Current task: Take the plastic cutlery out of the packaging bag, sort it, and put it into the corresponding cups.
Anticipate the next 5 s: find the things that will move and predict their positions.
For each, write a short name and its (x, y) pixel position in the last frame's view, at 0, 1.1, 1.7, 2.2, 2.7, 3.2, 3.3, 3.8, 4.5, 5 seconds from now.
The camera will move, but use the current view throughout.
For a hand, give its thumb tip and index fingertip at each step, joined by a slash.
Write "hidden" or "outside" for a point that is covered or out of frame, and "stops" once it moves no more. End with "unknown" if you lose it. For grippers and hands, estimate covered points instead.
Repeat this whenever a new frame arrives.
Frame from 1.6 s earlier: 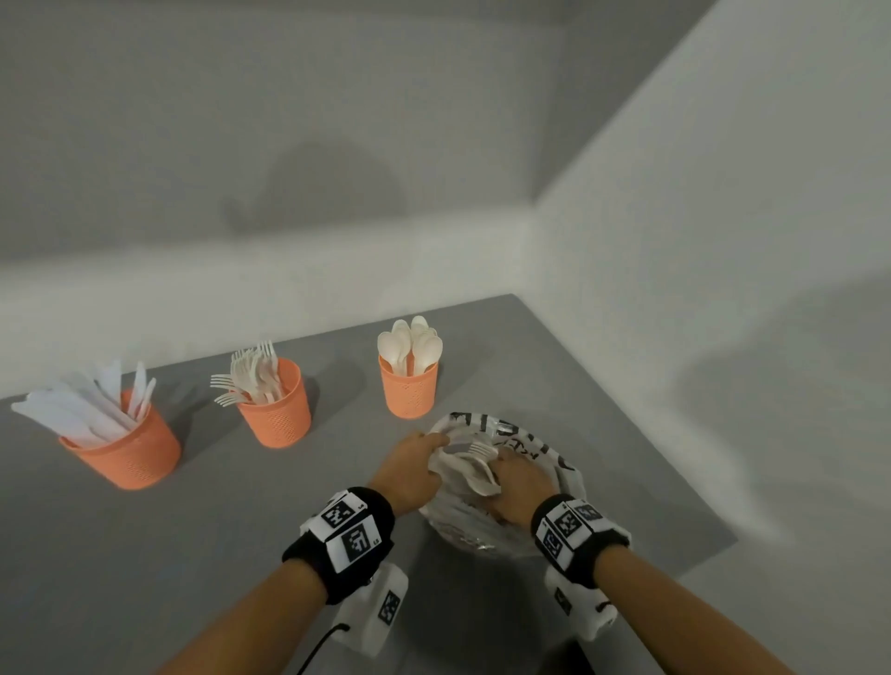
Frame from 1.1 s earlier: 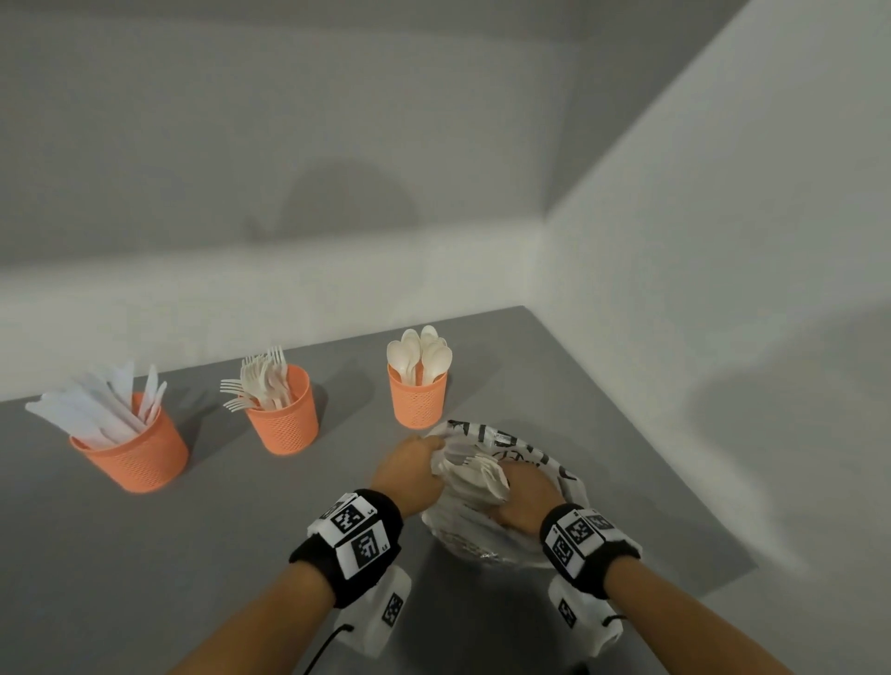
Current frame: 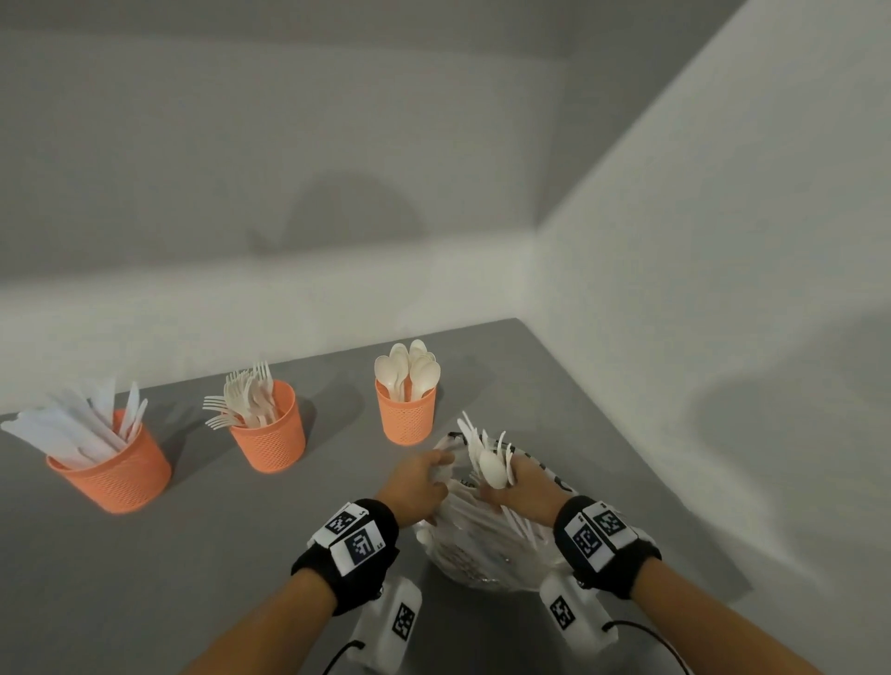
clear printed plastic bag: (490, 529) (502, 506) stops
bunch of white plastic cutlery: (497, 473) (269, 439) (177, 481) (173, 483) (210, 479) (213, 481) (217, 478) (211, 465) (242, 455) (263, 437)
few white plastic knives: hidden hidden hidden hidden hidden hidden hidden hidden (200, 441) (23, 360)
left hand: (439, 481)/(451, 452) (240, 470)/(253, 482) (207, 449)/(211, 460) (189, 430)/(204, 431) (166, 407)/(201, 420) (163, 415)/(188, 426) (164, 414)/(191, 426) (147, 397)/(144, 422) (196, 416)/(196, 428) outside
right hand: (473, 491)/(478, 478) (250, 450)/(242, 433) (168, 532)/(147, 510) (140, 520)/(148, 529) (173, 480)/(177, 475) (184, 468)/(174, 491) (189, 464)/(179, 488) (196, 465)/(184, 467) (222, 455)/(215, 464) (239, 455)/(235, 450)

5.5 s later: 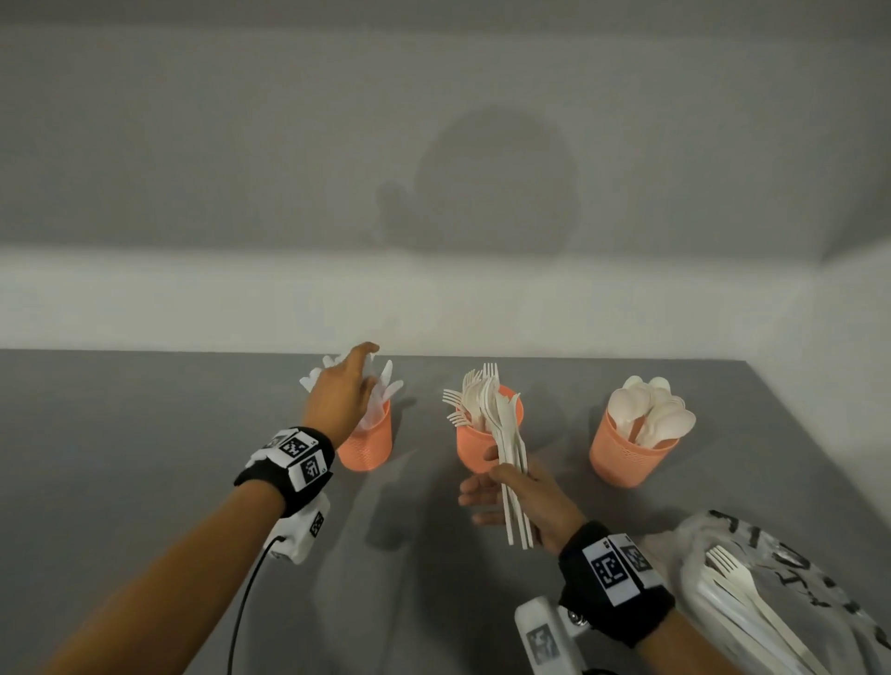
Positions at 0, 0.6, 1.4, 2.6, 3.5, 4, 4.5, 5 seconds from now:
bunch of white plastic cutlery: (510, 459) (508, 459) (537, 482) (548, 476) (621, 509) (626, 457) (622, 473) (621, 495)
bunch of white plastic forks: hidden hidden (487, 450) (489, 472) (556, 473) (540, 477) (558, 456) (560, 471)
left hand: (370, 374)/(372, 349) (431, 373)/(427, 359) (478, 407)/(492, 409) (504, 423)/(515, 436) (601, 430)/(593, 442) (567, 409)/(559, 435) (572, 456)/(570, 451) (598, 438)/(597, 449)
right hand: (484, 467)/(477, 458) (485, 453)/(487, 464) (516, 464)/(504, 468) (540, 490)/(532, 498) (627, 470)/(581, 500) (621, 470)/(611, 485) (615, 481)/(595, 487) (599, 457)/(589, 457)

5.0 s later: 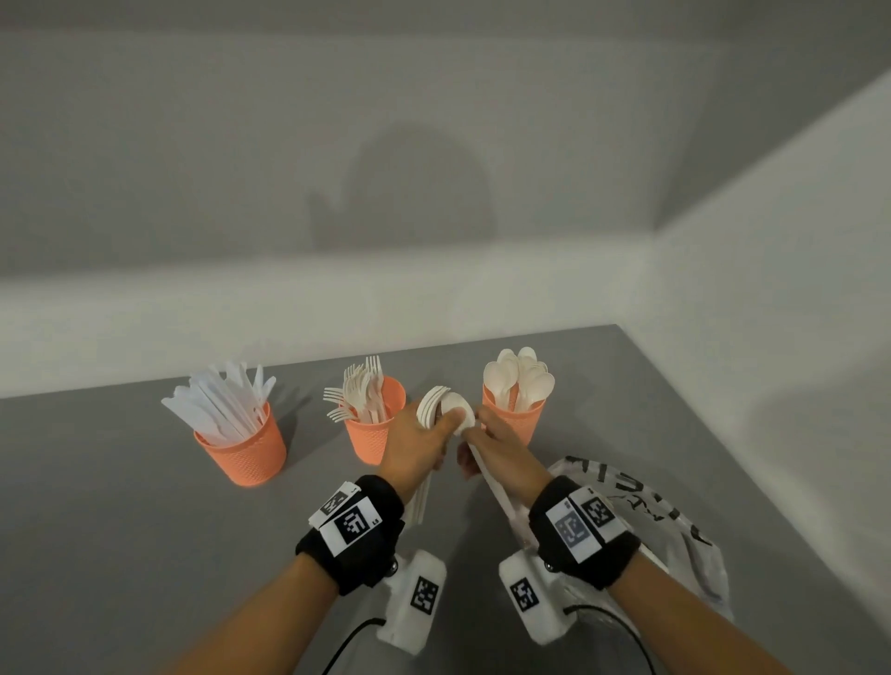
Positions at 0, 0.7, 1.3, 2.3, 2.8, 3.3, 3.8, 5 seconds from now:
clear printed plastic bag: (647, 532) (647, 532) (647, 532) (647, 532) (627, 561) (614, 560) (600, 570) (596, 573)
bunch of white plastic cutlery: (480, 457) (529, 361) (505, 379) hidden hidden hidden hidden hidden
bunch of white plastic forks: (425, 445) (372, 344) (373, 376) hidden hidden hidden hidden hidden
bunch of white plastic cutlery: (608, 540) (608, 540) (608, 540) (608, 540) (608, 540) (583, 528) (577, 538) (596, 546)
left hand: (457, 409)/(455, 419) (385, 318)/(386, 318) (412, 370)/(413, 363) (539, 444)/(535, 433) (553, 539)/(567, 496) (531, 518)/(552, 485) (522, 520)/(536, 484) (527, 513)/(521, 474)
right hand: (460, 426)/(451, 428) (532, 351)/(523, 341) (516, 376)/(508, 355) (571, 455)/(585, 479) (588, 580)/(602, 511) (565, 565)/(578, 503) (545, 564)/(553, 520) (570, 570)/(576, 535)

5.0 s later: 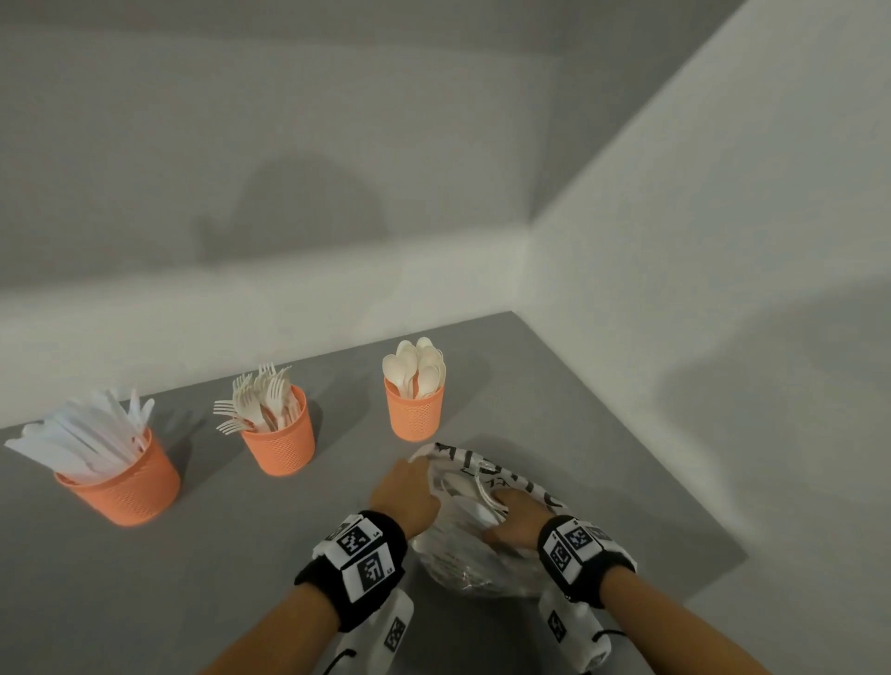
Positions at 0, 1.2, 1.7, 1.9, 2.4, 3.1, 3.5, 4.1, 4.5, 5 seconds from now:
clear printed plastic bag: (484, 523) (496, 514) (497, 519) (501, 521) (492, 489) stops
bunch of white plastic cutlery: (487, 502) (485, 485) (477, 493) (502, 467) (424, 400) (271, 433) (175, 468) (203, 460) (223, 455) (203, 470)
few white plastic knives: hidden hidden hidden hidden hidden hidden hidden (193, 431) (145, 443) (182, 487)
left hand: (430, 489)/(425, 455) (427, 484)/(430, 450) (422, 487)/(432, 466) (446, 480)/(448, 451) (368, 450)/(396, 465) (270, 474)/(284, 473) (240, 444)/(243, 445) (210, 415)/(206, 435) (142, 406)/(149, 417) (216, 449)/(225, 453)
right hand: (477, 534)/(483, 503) (478, 507)/(480, 481) (467, 514)/(476, 498) (482, 479)/(485, 467) (420, 373)/(424, 378) (280, 451)/(270, 443) (200, 522)/(191, 501) (212, 467)/(214, 466) (234, 457)/(228, 479) (222, 457)/(199, 486)

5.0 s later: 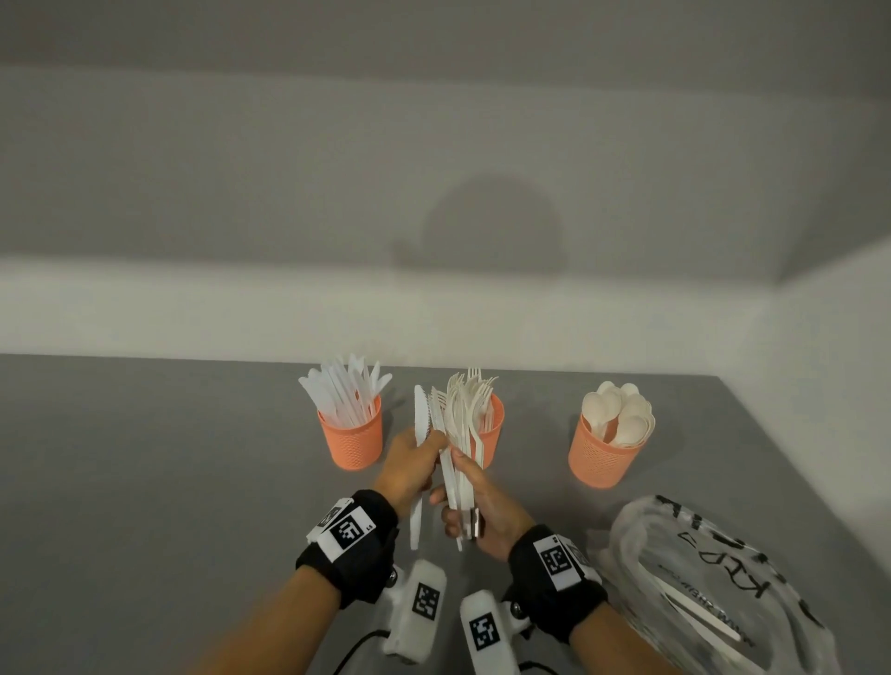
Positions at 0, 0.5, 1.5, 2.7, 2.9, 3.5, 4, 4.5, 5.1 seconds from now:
bunch of white plastic cutlery: (464, 457) (467, 453) (447, 439) (455, 456) (468, 446) (457, 440) (460, 444) (504, 466) (551, 442)
few white plastic knives: (419, 459) (378, 445) (354, 377) hidden hidden hidden hidden hidden hidden
single white plastic knife: hidden hidden (432, 422) (428, 430) (373, 349) (357, 389) hidden hidden hidden
bunch of white plastic forks: hidden hidden hidden hidden hidden hidden hidden (475, 424) (512, 459)
left hand: (448, 436)/(457, 443) (378, 403)/(387, 413) (371, 372)/(362, 354) (416, 376)/(412, 383) (344, 297)/(349, 300) (348, 376)/(348, 368) (447, 402)/(446, 411) (485, 417)/(498, 430) (557, 440)/(549, 450)
right hand: (451, 444)/(426, 462) (442, 455)/(438, 463) (437, 435)/(416, 437) (442, 449)/(427, 459) (452, 449)/(438, 457) (443, 439)/(427, 443) (445, 438)/(421, 447) (486, 458)/(460, 483) (546, 474)/(531, 475)

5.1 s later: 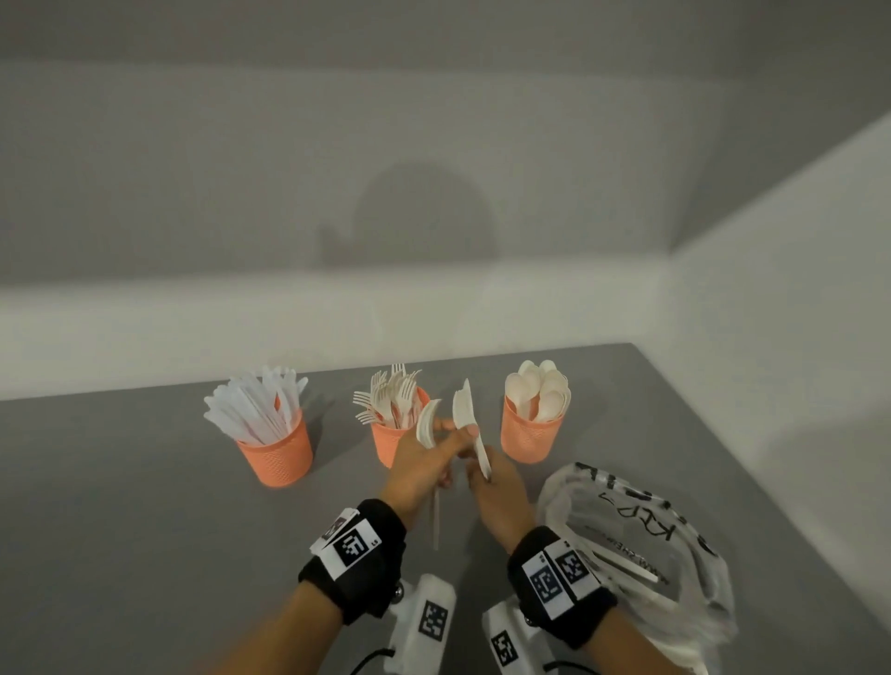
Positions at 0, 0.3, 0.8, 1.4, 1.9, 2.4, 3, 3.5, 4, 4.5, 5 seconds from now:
clear printed plastic bag: (640, 557) (640, 557) (640, 557) (640, 557) (640, 557) (640, 557) (640, 557) (632, 563) (633, 568) (627, 566) (619, 581)
bunch of white plastic cutlery: (472, 429) (481, 430) (489, 447) (559, 361) (541, 394) hidden hidden hidden hidden hidden hidden
bunch of white plastic forks: (430, 452) (451, 448) (469, 428) (386, 354) (407, 383) hidden hidden hidden hidden hidden hidden
small bunch of white cutlery: (620, 561) (620, 561) (620, 561) (620, 561) (620, 561) (620, 561) (620, 561) (620, 561) (572, 556) (574, 544) (564, 557)
left hand: (473, 427)/(466, 438) (480, 434)/(481, 447) (484, 403)/(499, 431) (390, 312)/(397, 331) (419, 366)/(403, 382) (421, 386)/(403, 377) (472, 392)/(457, 364) (577, 524)/(578, 506) (548, 523)/(568, 501) (541, 510)/(561, 499) (540, 514)/(556, 505)
right hand: (471, 460)/(455, 463) (473, 451)/(473, 461) (497, 428)/(479, 450) (558, 374)/(550, 361) (541, 392)/(536, 379) (524, 391)/(529, 366) (534, 411)/(531, 406) (621, 591)/(607, 551) (589, 596)/(580, 550) (580, 583)/(586, 540) (572, 585)/(586, 575)

